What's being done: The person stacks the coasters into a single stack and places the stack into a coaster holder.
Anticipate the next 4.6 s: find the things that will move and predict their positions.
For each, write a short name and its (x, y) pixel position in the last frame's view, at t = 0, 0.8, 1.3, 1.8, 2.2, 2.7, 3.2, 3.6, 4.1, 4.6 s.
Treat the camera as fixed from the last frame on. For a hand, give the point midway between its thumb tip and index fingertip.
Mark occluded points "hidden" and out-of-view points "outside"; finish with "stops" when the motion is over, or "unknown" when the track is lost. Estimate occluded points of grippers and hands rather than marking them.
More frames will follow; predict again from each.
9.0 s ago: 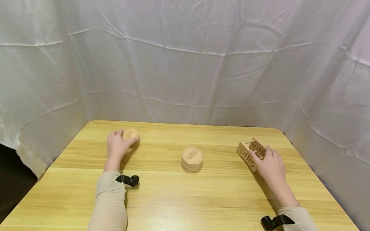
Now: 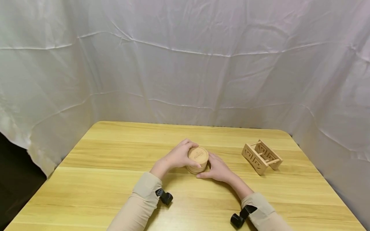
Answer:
stack of wooden coasters: (198, 160) (198, 161) (197, 160) (197, 159) (197, 157) (200, 151) (204, 145) (205, 145) (206, 147) hidden
left hand: (201, 155) (201, 156) (200, 155) (198, 153) (197, 150) (197, 145) (198, 141) (199, 140) (200, 144) unknown
right hand: (200, 162) (199, 162) (199, 163) (200, 163) (201, 160) (205, 154) (210, 147) (211, 145) (213, 146) unknown

